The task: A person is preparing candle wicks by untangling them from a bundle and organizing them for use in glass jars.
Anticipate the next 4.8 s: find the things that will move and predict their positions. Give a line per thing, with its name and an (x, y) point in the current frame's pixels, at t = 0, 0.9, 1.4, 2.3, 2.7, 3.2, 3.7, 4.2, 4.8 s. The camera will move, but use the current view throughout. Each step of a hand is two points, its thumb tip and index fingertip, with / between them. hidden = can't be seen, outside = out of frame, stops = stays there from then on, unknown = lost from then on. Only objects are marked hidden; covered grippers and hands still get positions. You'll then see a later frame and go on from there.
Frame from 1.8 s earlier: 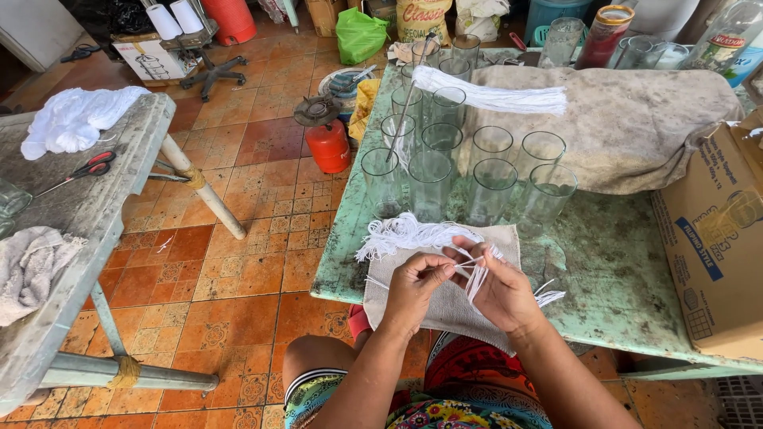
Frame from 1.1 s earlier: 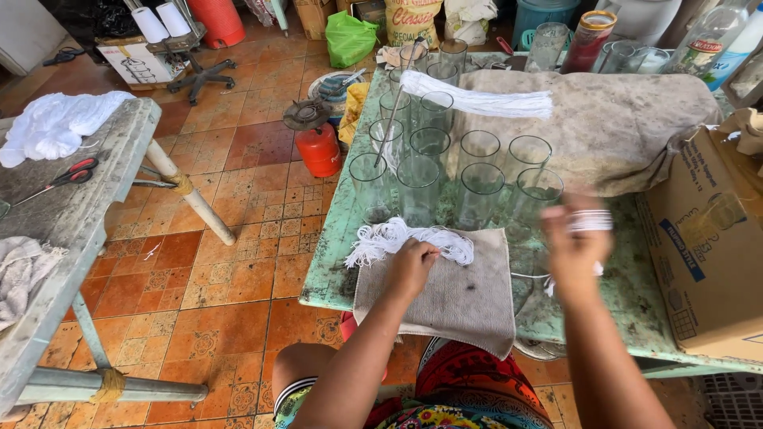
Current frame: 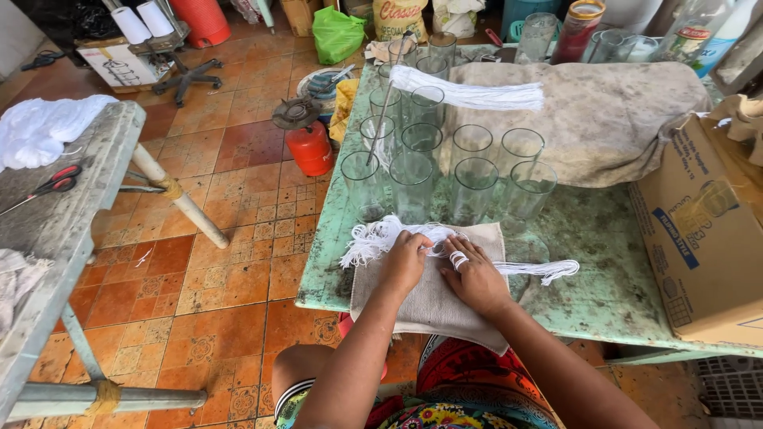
bunch of straightened white wicks: (520, 268) (520, 269) (523, 267) (506, 280) (502, 280) (504, 281) (508, 278) (510, 281) (516, 260)
single white wick string: hidden (281, 232) (175, 286) (450, 268) (468, 267) (463, 281) (471, 271) (469, 273) (428, 288)
left hand: (426, 251)/(430, 247) (228, 233)/(225, 237) (321, 235)/(324, 233) (367, 274)/(369, 271) (403, 267)/(410, 263) (386, 275)/(388, 272) (389, 259)/(389, 262) (388, 270)/(386, 273) (397, 256)/(396, 249)
right hand: (442, 272)/(445, 240) (441, 272)/(452, 234) (458, 255)/(454, 246) (543, 260)/(542, 263) (551, 260)/(546, 263) (574, 257)/(569, 263) (599, 255)/(591, 272) (595, 251)/(588, 271) (485, 263)/(485, 261)

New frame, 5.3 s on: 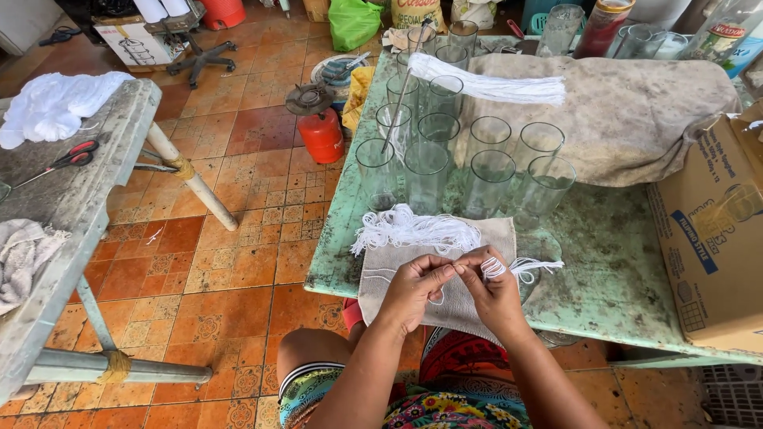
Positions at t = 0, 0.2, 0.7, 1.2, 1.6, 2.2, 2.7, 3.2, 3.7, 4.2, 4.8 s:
bunch of straightened white wicks: (513, 268) (513, 269) (513, 267) (495, 273) (499, 270) (478, 292) (620, 276) (545, 293) (542, 291) (537, 304) (552, 312)
single white wick string: (453, 266) (456, 270) (457, 265) (453, 267) (459, 267) (465, 270) (520, 268) hidden hidden hidden hidden
single white wick string: hidden hidden hidden hidden hidden hidden hidden hidden (180, 280) (463, 260) (473, 267)
left hand: (456, 268)/(457, 262) (459, 271)/(460, 265) (456, 268)/(455, 266) (447, 263)/(445, 263) (456, 269)/(456, 273) (459, 268)/(458, 266) (431, 263)/(428, 264) (418, 237)/(414, 236) (41, 271)/(52, 266) (457, 261)/(457, 256) (373, 251)/(372, 243)
right hand: (458, 264)/(454, 264) (458, 265)/(455, 265) (466, 267)/(458, 268) (458, 271)/(456, 271) (464, 268)/(463, 269) (482, 270)/(483, 282) (730, 238)/(738, 244) (428, 276)/(445, 232) (427, 275)/(447, 233) (445, 274)/(448, 244) (580, 266)/(576, 268)

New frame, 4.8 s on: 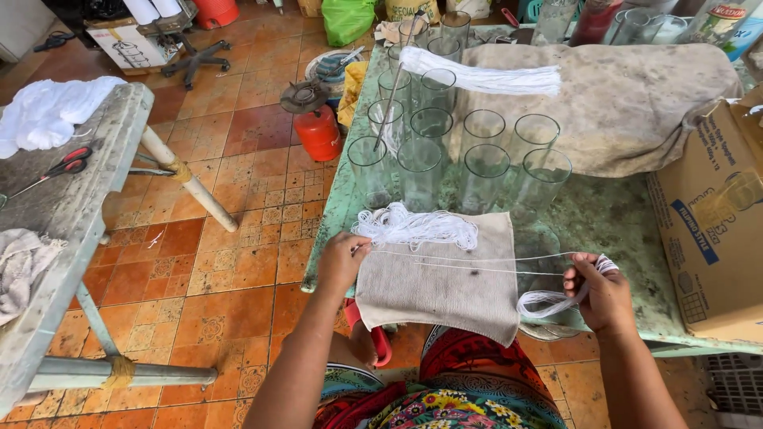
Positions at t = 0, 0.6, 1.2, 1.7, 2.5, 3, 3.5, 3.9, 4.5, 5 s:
bunch of straightened white wicks: (551, 305) (549, 312) (554, 327) (597, 252) (526, 312) (495, 271) (501, 268) (464, 303) (582, 276) (537, 282)
single white wick string: (471, 262) (491, 265) (480, 271) (470, 260) (467, 298) (453, 269) (457, 269) (459, 283) hidden hidden
left hand: (369, 248)/(369, 241) (403, 271)/(401, 272) (393, 255)/(393, 254) (385, 255)/(384, 252) (464, 292)/(463, 286) (448, 271)/(446, 271) (452, 272)/(451, 273) (457, 274)/(457, 274) (414, 254)/(412, 250) (296, 229)/(296, 237)
right hand: (578, 257)/(574, 259) (603, 264)/(596, 266) (584, 272)/(581, 273) (562, 250)/(561, 252) (449, 286)/(442, 287) (462, 267)/(458, 268) (470, 264)/(468, 271) (444, 327)/(444, 326) (522, 231)/(517, 215) (413, 278)/(424, 230)

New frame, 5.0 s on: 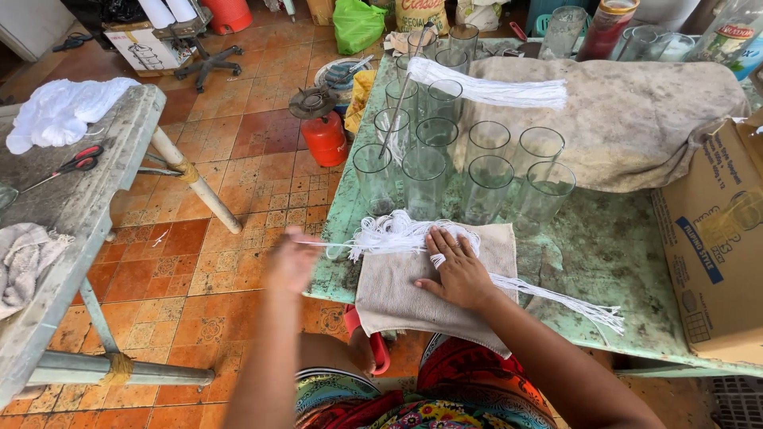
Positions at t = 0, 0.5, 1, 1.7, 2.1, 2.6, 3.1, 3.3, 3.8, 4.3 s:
bunch of straightened white wicks: (539, 292) (537, 292) (550, 304) (566, 311) (566, 311) (565, 312) (565, 313) (566, 312) (598, 295) (528, 308)
single white wick string: (328, 244) (67, 315) (452, 274) (481, 279) (492, 279) (497, 279) (494, 281) (494, 283) (508, 260) (459, 277)
left hand: (300, 231)/(300, 239) (142, 234)/(151, 234) (463, 251)/(459, 254) (383, 273)/(380, 280) (406, 283)/(406, 277) (412, 284)/(408, 282) (402, 276)/(400, 277) (404, 284)/(401, 283) (387, 280)/(385, 277) (454, 280)/(458, 270)
right hand: (415, 284)/(427, 237) (421, 276)/(444, 269) (458, 266)/(457, 265) (597, 262)/(590, 266) (596, 263)/(590, 266) (597, 261)/(591, 261) (595, 262)/(590, 262) (596, 263)/(591, 266) (622, 247)/(626, 250) (453, 280)/(449, 277)

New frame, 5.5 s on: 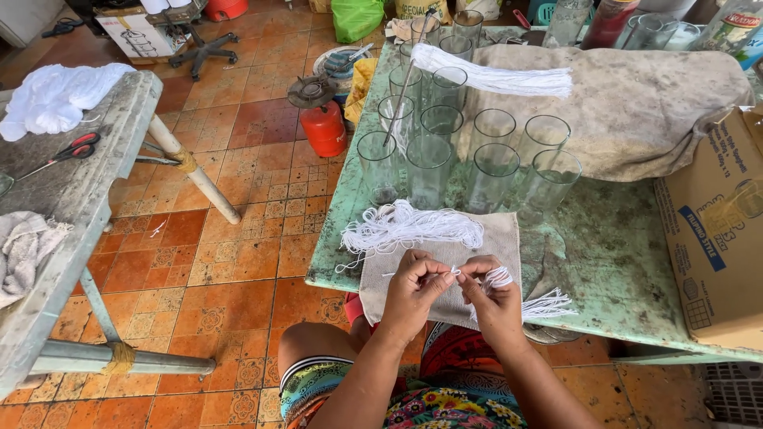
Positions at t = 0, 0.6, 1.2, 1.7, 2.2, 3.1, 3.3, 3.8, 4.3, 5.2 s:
bunch of straightened white wicks: (525, 303) (466, 304) (553, 245) (527, 281) (530, 282) (478, 296) (488, 294) (551, 301) (550, 300) (567, 258)
single white wick string: hidden hidden hidden (274, 249) (128, 319) (420, 288) (456, 265) (477, 272) (476, 270) (459, 269)
left hand: (451, 274)/(450, 275) (454, 277)/(456, 277) (368, 258)/(367, 257) (210, 265)/(214, 261) (240, 258)/(214, 277) (380, 249)/(376, 240) (458, 280)/(463, 271) (385, 258)/(386, 261) (383, 267)/(381, 271) (394, 258)/(397, 249)
right hand: (461, 274)/(463, 272) (447, 323)/(453, 323) (505, 249)/(517, 232) (433, 275)/(443, 235) (461, 248)/(460, 240) (464, 276)/(457, 271) (477, 261)/(469, 257) (574, 269)/(573, 277) (571, 266)/(567, 268) (530, 257)/(534, 224)

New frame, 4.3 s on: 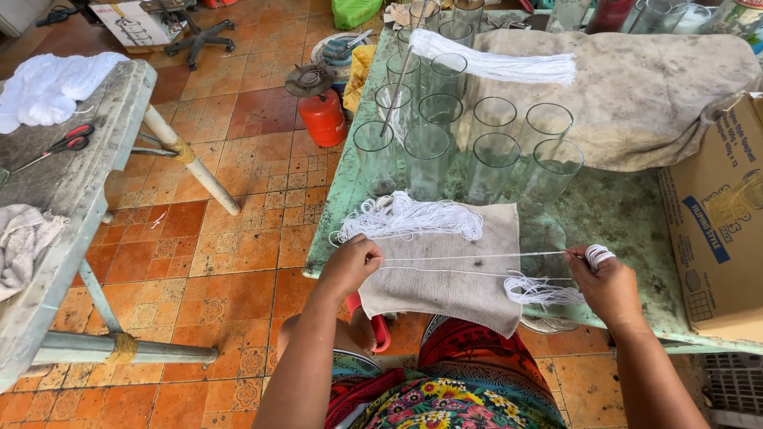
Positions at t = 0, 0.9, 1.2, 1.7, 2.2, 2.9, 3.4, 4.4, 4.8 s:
bunch of straightened white wicks: (548, 292) (565, 250) (504, 269) (460, 302) (489, 271) (475, 281) (582, 263) (534, 268) (535, 269)
single white wick string: (475, 262) (456, 262) (458, 263) (467, 290) (451, 268) (469, 263) (516, 255) hidden hidden
left hand: (381, 260)/(379, 264) (391, 251)/(394, 242) (455, 267)/(458, 257) (462, 283)/(461, 280) (444, 271)/(443, 270) (453, 266)/(453, 266) (434, 264)/(434, 262) (212, 232)/(209, 226) (352, 225)/(350, 221)
right hand: (570, 258)/(567, 260) (528, 250)/(532, 216) (459, 263)/(473, 224) (449, 281)/(440, 280) (460, 265)/(456, 268) (489, 255)/(485, 267) (661, 215)/(652, 212) (428, 262)/(441, 218) (427, 263)/(442, 219)

